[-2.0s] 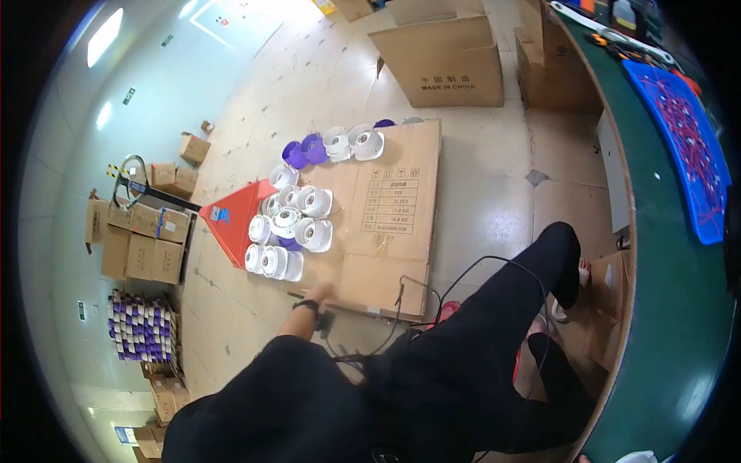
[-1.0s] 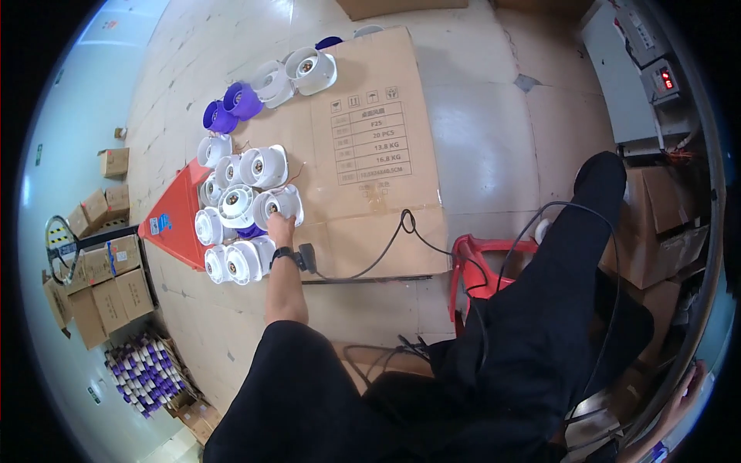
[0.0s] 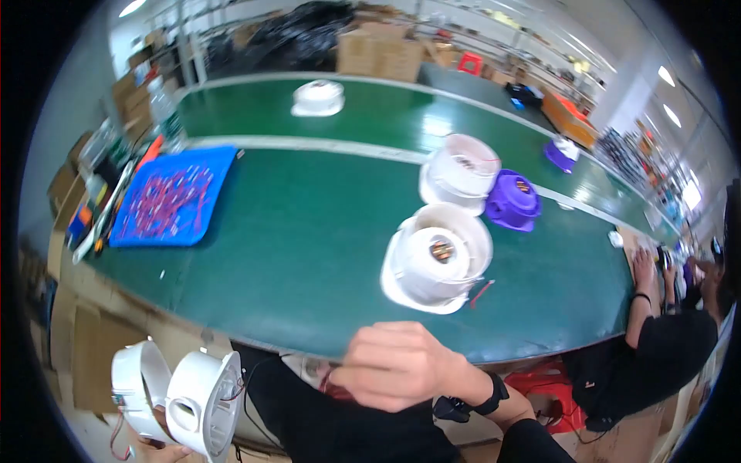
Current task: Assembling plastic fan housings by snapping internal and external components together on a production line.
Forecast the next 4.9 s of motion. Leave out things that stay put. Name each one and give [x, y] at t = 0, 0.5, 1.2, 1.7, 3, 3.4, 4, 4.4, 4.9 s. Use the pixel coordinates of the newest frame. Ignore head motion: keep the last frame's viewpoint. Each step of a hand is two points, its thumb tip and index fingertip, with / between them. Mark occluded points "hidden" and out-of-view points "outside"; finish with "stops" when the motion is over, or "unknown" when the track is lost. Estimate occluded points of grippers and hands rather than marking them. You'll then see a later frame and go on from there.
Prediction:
white fan base with motor: [205, 403] [307, 232] [377, 240] [394, 255] [410, 240] [419, 234] [416, 236] stops
white plastic ring with red wire: [141, 388] [265, 185] [357, 204] [388, 241] [410, 240] [416, 234] stops
white fan housing with fitted ring: [438, 257] [430, 252] [499, 254] stops
left hand: [185, 446]/[160, 409] [264, 265]/[270, 227] [346, 256]/[353, 248] [366, 290]/[377, 276] [367, 276]/[373, 259] [401, 290]/[441, 217] [401, 287]/[438, 204] [399, 284]/[438, 203] unknown
right hand: [353, 377]/[344, 367] [375, 298]/[372, 257] [471, 280]/[471, 255] [491, 274]/[490, 246] [514, 272]/[516, 253] [500, 257]/[517, 215] [503, 259]/[522, 211] [506, 262]/[522, 213] [502, 263]/[517, 215]

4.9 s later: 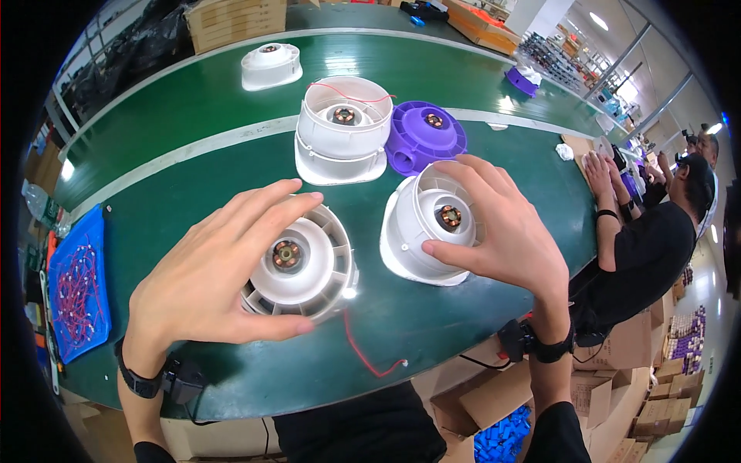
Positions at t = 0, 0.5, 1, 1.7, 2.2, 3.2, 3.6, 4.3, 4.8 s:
white fan base with motor: [300, 263] [302, 266] [303, 266] [287, 274] [275, 282] [244, 309] stops
white plastic ring with red wire: [294, 259] [295, 261] [296, 255] [280, 265] [260, 279] [257, 277] [258, 261] [260, 264] [235, 274]
right hand: [436, 241]/[444, 171] [423, 241]/[451, 160] [367, 319]/[367, 311] [334, 316]/[341, 272] [345, 327]/[334, 309] [350, 321]/[340, 311] [351, 320]/[341, 310] [350, 319]/[338, 305] [317, 412]/[290, 368]

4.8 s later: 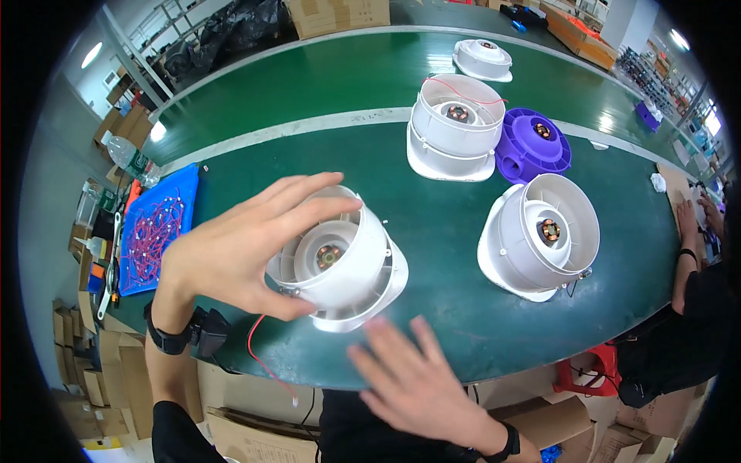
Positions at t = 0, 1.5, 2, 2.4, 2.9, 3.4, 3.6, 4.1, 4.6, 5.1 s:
white fan base with motor: [347, 272] [347, 272] [347, 272] [347, 272] [347, 272] [347, 272] [347, 272] [347, 272] [328, 283] [328, 282]
white plastic ring with red wire: [328, 247] [221, 288] [219, 288] [230, 273] [304, 259] [312, 263] [309, 266] [312, 266] stops
left hand: [299, 304]/[352, 203] [227, 317]/[197, 232] [201, 340]/[206, 239] [229, 298]/[226, 226] [302, 273]/[283, 185] [330, 286]/[309, 204] [329, 289]/[305, 207] [328, 322]/[307, 209] [332, 330]/[308, 218] [329, 333]/[310, 220]
right hand: [369, 395]/[357, 347] [398, 349]/[391, 338] [405, 353]/[393, 346] [414, 349]/[404, 342] [413, 350]/[404, 342] [408, 358]/[399, 347] stops

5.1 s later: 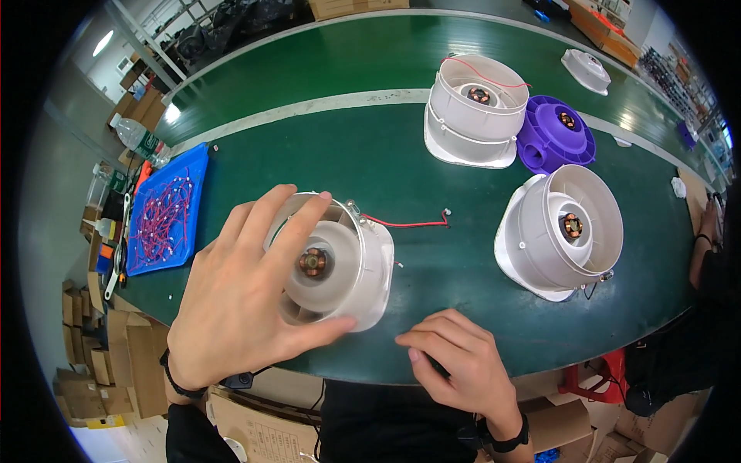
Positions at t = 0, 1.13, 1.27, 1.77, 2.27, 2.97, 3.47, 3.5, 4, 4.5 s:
white fan base with motor: [336, 270] [326, 241] [317, 211] [303, 165] [300, 165] [318, 127] [276, 75] [275, 75] [262, 72] [306, 54]
white plastic ring with red wire: [320, 257] [314, 228] [303, 195] [288, 145] [288, 147] [305, 108] [268, 62] [267, 63] [252, 62] [302, 40]
left hand: [336, 322]/[320, 202] [307, 280]/[301, 167] [299, 241]/[298, 140] [277, 176]/[231, 99] [266, 210]/[238, 134] [320, 152]/[260, 94] [285, 83]/[230, 66] [285, 82]/[231, 67] [263, 81]/[218, 86] [313, 251]/[307, 234]
right hand: [417, 350]/[407, 341] [401, 349]/[399, 342] [401, 348]/[400, 342] [402, 346]/[401, 340] [403, 342]/[399, 335] [419, 345]/[413, 336] [422, 339]/[415, 333] [424, 337]/[417, 331] [428, 340]/[420, 336] [441, 317]/[433, 311]

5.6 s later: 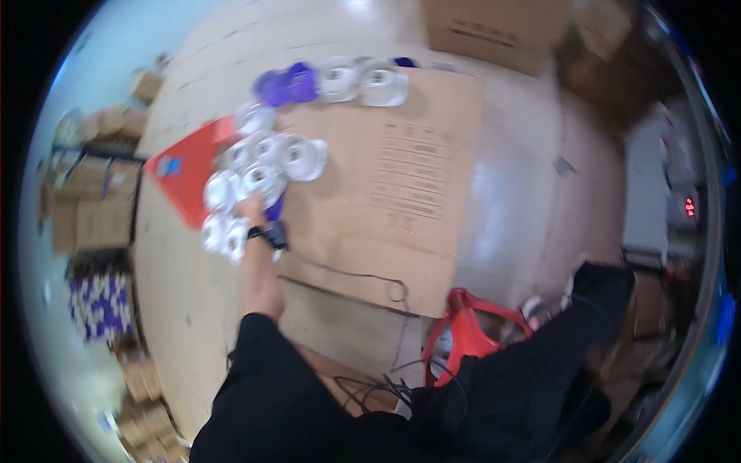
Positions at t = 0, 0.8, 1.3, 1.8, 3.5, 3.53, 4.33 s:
white fan base with motor: [262, 183] [465, 401] hidden hidden outside stops
white fan base with stained underside: [242, 241] [242, 241] [242, 241] [242, 241] [612, 351] [637, 391] hidden
left hand: [267, 187]/[255, 192] [527, 223]/[539, 213] unknown

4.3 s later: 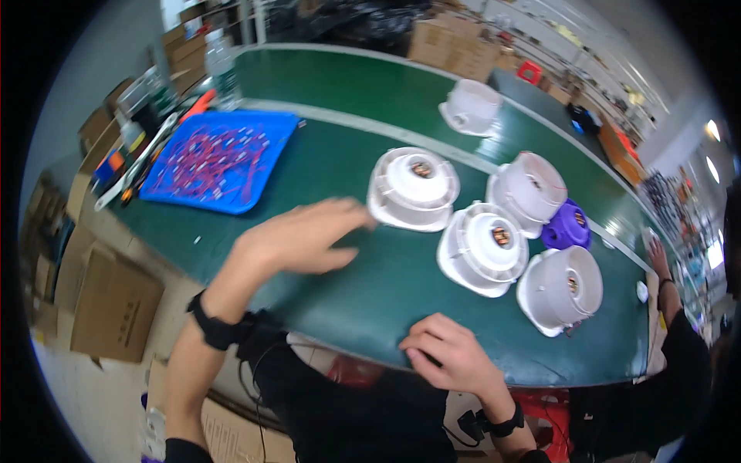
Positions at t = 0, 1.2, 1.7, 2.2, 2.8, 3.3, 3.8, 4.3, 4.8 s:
white fan base with stained underside: [413, 189] [437, 180] [453, 244] [454, 249] [456, 249] [470, 215] [463, 118] [417, 169] [425, 161]
left hand: [346, 256]/[368, 224] [383, 145]/[423, 163] [368, 189]/[420, 212] [373, 195]/[424, 224] [399, 191]/[448, 222] [413, 168]/[454, 200] [442, 169]/[475, 86] [422, 208]/[416, 137] [461, 270]/[501, 200]
right hand: [414, 351]/[409, 346] [490, 289]/[496, 265] [458, 347]/[549, 226] [459, 309]/[543, 239] [458, 310]/[533, 239] [486, 278]/[547, 233] [510, 264]/[540, 234] [498, 268]/[512, 242] [467, 286]/[493, 229]

